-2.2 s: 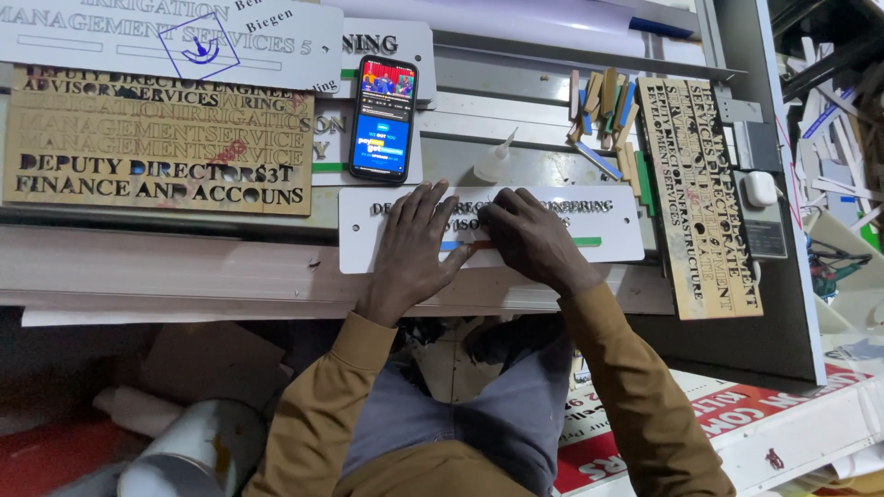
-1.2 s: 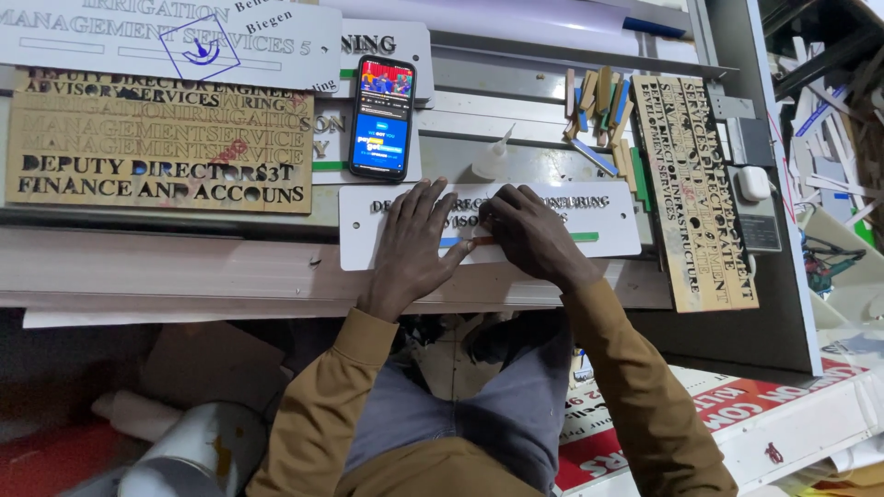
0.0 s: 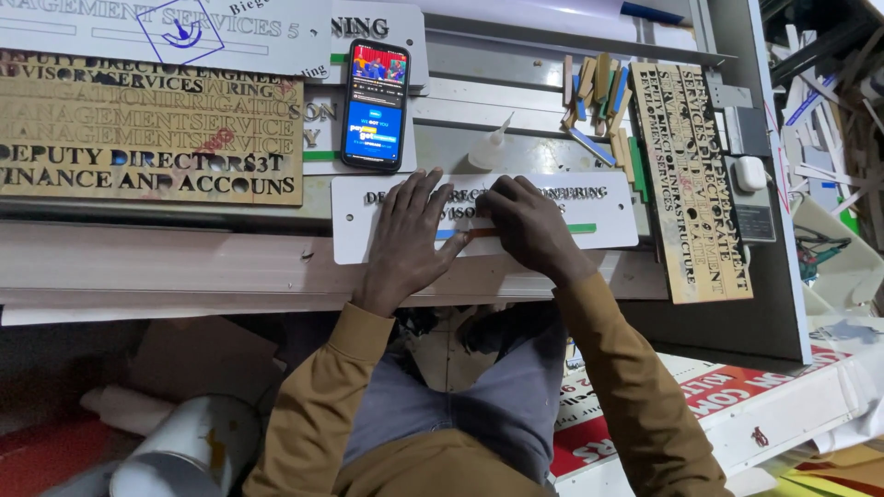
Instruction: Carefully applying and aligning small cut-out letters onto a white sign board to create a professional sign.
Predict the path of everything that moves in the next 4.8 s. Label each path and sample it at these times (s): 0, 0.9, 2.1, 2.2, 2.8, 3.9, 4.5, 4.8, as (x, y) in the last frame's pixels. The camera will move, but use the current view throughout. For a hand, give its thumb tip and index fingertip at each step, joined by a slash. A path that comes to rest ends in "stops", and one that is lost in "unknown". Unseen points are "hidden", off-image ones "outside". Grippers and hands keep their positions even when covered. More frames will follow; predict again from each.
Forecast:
right hand: (490, 211)/(484, 214) (479, 209)/(485, 210) (505, 229)/(509, 229) (506, 244)/(509, 244) (492, 206)/(487, 211) (495, 202)/(491, 213) (491, 207)/(489, 210) (485, 215)/(490, 209)

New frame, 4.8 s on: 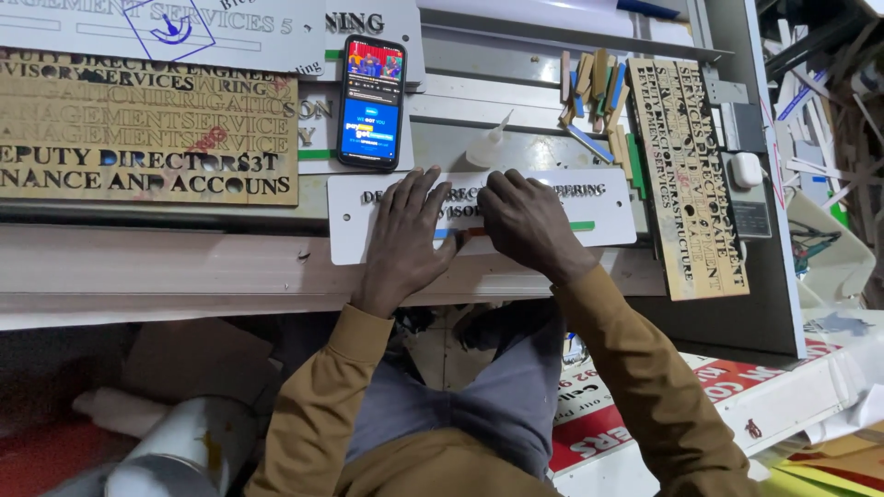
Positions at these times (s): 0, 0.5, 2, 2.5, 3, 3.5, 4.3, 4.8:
right hand: (484, 214)/(489, 208) (502, 222)/(508, 217) (482, 226)/(479, 222) (507, 243)/(509, 242) (496, 208)/(495, 212) stops

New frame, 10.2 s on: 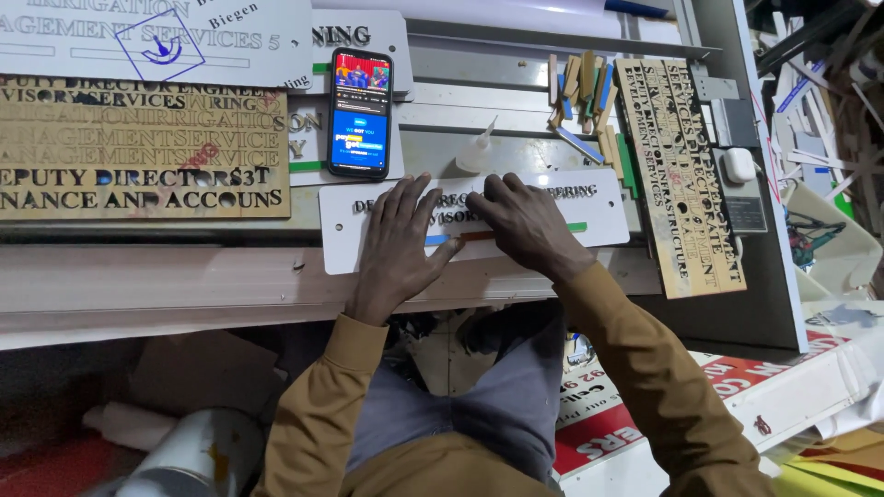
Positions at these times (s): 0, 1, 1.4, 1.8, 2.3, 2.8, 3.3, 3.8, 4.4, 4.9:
small black cut-out letter: hidden (509, 222) (509, 227) (509, 233) (509, 240) (502, 213) hidden hidden hidden hidden
right hand: (494, 209)/(480, 212) (512, 233)/(507, 233) (488, 210)/(492, 210) (486, 212)/(496, 206) (511, 251)/(508, 246) (508, 215)/(499, 209) (498, 213)/(496, 209) (499, 210)/(502, 214) (499, 213)/(499, 214) (502, 210)/(503, 205)

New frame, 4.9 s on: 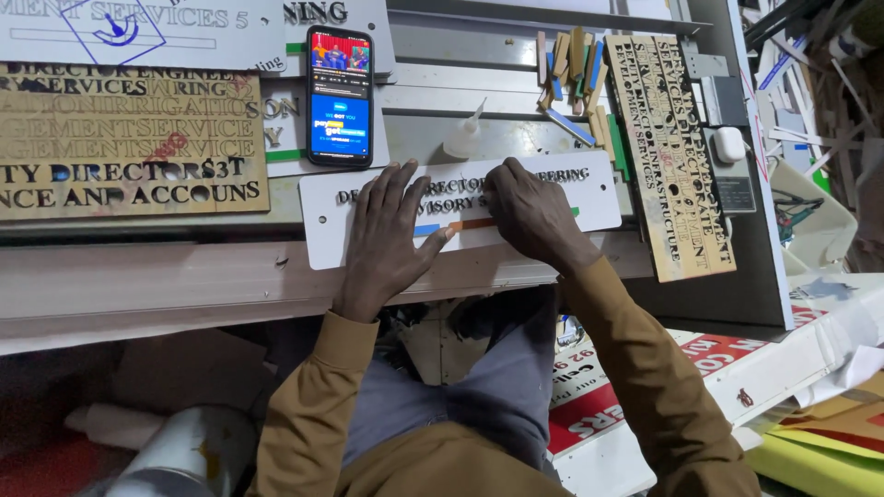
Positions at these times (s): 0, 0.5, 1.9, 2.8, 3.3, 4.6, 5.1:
right hand: (493, 197)/(495, 191) (508, 221)/(517, 233) (489, 197)/(483, 198) (492, 197)/(484, 195) (495, 192)/(492, 192) (482, 191)/(488, 189) (509, 225)/(520, 235)

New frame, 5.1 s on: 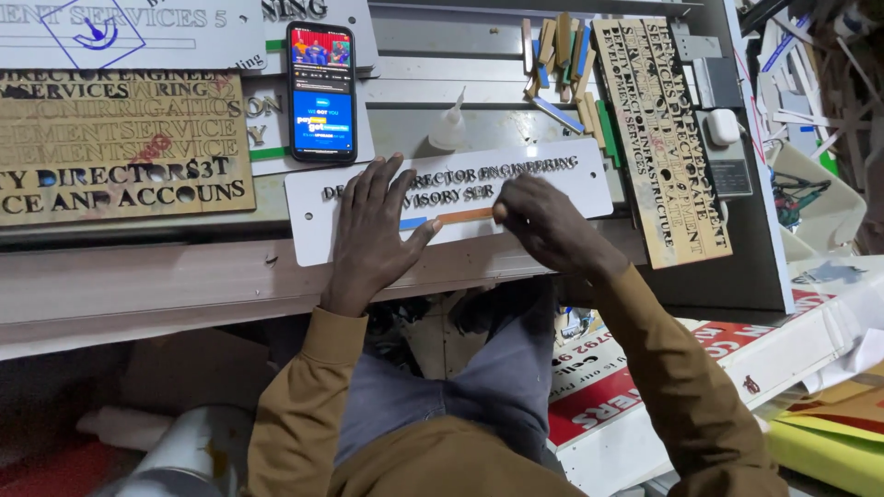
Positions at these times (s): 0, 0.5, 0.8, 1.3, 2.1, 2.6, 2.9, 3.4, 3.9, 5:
right hand: (493, 215)/(505, 225) (484, 188)/(478, 194) (480, 183)/(473, 191) (487, 184)/(482, 192) (475, 189)/(472, 185) (477, 188)/(483, 185) (490, 227)/(499, 229) (491, 188)/(485, 191) stops

